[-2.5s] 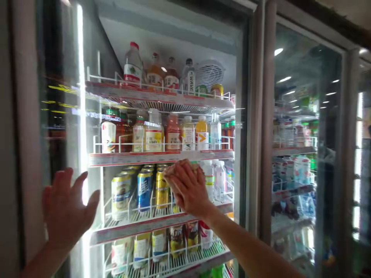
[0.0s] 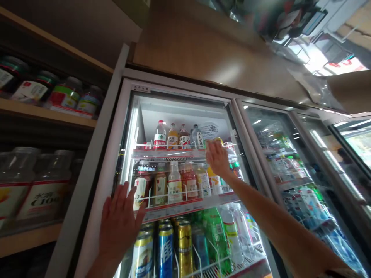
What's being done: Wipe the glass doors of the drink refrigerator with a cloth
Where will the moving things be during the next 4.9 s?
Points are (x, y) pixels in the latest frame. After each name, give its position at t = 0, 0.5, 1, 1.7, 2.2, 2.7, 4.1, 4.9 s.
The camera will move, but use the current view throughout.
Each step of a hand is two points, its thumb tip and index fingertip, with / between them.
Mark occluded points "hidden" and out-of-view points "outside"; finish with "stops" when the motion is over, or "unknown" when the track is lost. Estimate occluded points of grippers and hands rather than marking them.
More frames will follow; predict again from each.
beige cleaning cloth: (215, 148) (198, 151) (230, 165) (218, 198) (236, 192) (250, 199) (219, 225) (188, 214)
left hand: (141, 204)/(134, 185) (140, 204)/(131, 185) (143, 204)/(141, 185) (145, 205)/(141, 186) (146, 222)/(141, 199) (145, 225)/(141, 203) stops
right hand: (200, 155)/(197, 144) (184, 163)/(183, 150) (216, 173)/(218, 160) (216, 209)/(212, 191) (223, 203)/(223, 185) (234, 209)/(239, 192) (217, 241)/(215, 222) (181, 249)/(176, 227)

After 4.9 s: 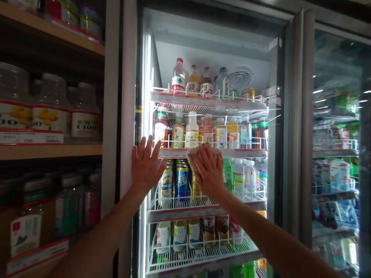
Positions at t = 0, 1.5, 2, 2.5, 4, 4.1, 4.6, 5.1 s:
beige cleaning cloth: (203, 158) (243, 161) (265, 150) (268, 157) (199, 201) (229, 187) (249, 183) (252, 191)
left hand: (166, 158)/(161, 141) (169, 161)/(160, 141) (169, 160)/(161, 140) (170, 161)/(161, 140) (160, 161)/(160, 151) (159, 161)/(160, 153) stops
right hand: (194, 179)/(191, 164) (233, 172)/(234, 157) (246, 159)/(255, 144) (252, 161)/(260, 146) (207, 209)/(199, 195) (219, 199)/(217, 185) (231, 194)/(236, 181) (236, 202)/(241, 188)

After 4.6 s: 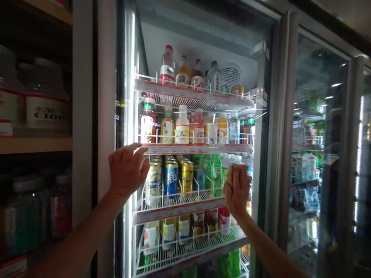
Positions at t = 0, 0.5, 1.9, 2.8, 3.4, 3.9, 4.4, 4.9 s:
beige cleaning cloth: (238, 177) (240, 184) (176, 207) (177, 204) (235, 177) (217, 164) (185, 175) (190, 156)
left hand: (146, 158)/(146, 149) (146, 159)/(146, 150) (145, 160)/(146, 151) (145, 158)/(145, 152) (146, 159)/(145, 152) (145, 160)/(145, 152) (145, 160)/(145, 153) (195, 175)/(196, 161)
right hand: (220, 189)/(226, 175) (225, 196)/(230, 181) (184, 213)/(174, 199) (184, 213)/(173, 199) (221, 187)/(225, 173) (203, 179)/(204, 163) (185, 187)/(181, 171) (184, 171)/(181, 154)

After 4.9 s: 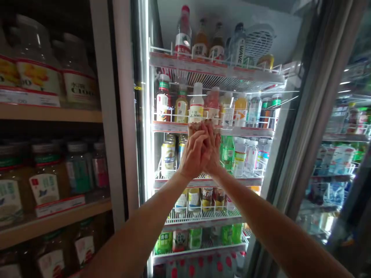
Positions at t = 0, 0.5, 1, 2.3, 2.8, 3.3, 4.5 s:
beige cleaning cloth: (203, 133) (173, 123) (171, 119) (174, 97) (170, 106) (194, 131) (166, 140)
left hand: (207, 150)/(208, 137) (182, 136)/(179, 117) (196, 134)/(194, 116) (199, 116)/(194, 96) (192, 124)/(190, 105) (200, 143)/(204, 127) (183, 155)/(185, 139)
right hand: (196, 148)/(194, 131) (244, 141)/(251, 126) (251, 141)/(260, 127) stops

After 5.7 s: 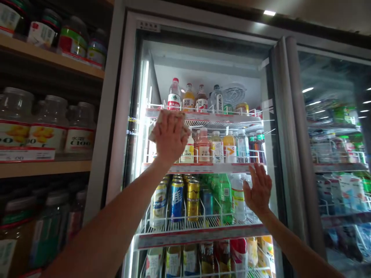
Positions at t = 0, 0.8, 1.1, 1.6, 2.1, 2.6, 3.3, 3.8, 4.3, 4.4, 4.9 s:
beige cleaning cloth: (169, 125) (161, 126) (183, 167) (144, 165) (145, 147) (215, 154) (235, 114) (223, 111) (207, 130) (234, 154) (227, 166)
left hand: (192, 140)/(188, 124) (187, 143)/(184, 127) (190, 177)/(193, 159) (168, 186)/(166, 168) (171, 160)/(166, 142) (222, 167)/(228, 152) (254, 127)/(249, 114) (246, 124)/(241, 111) (224, 141)/(220, 127) (237, 161)/(239, 146) (237, 178)/(237, 161)
right hand: (245, 181)/(251, 166) (245, 182)/(251, 167) (245, 182)/(251, 167) (245, 181)/(251, 166) (245, 181)/(251, 166) (245, 180)/(251, 166) (261, 191)/(255, 178) (277, 173)/(286, 158) (274, 168)/(282, 153) (274, 168)/(281, 154) (274, 171)/(279, 156)

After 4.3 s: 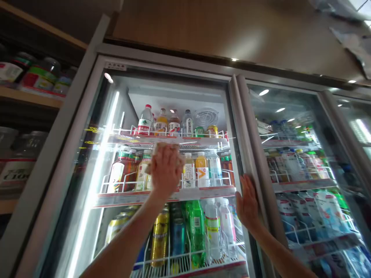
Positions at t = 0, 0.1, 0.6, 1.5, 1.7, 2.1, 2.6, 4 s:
beige cleaning cloth: (166, 157) (194, 182) (188, 195) (220, 222) (173, 182) (113, 201) (111, 218) outside
left hand: (183, 168)/(180, 153) (197, 189)/(199, 173) (197, 209)/(197, 189) (224, 234)/(229, 213) (195, 206)/(193, 187) (148, 209)/(141, 191) (136, 231)/(133, 211) outside
right hand: (238, 194)/(242, 178) (237, 194)/(242, 178) (238, 197)/(241, 180) (242, 206)/(242, 186) (233, 202)/(233, 185) (220, 192)/(220, 175) stops

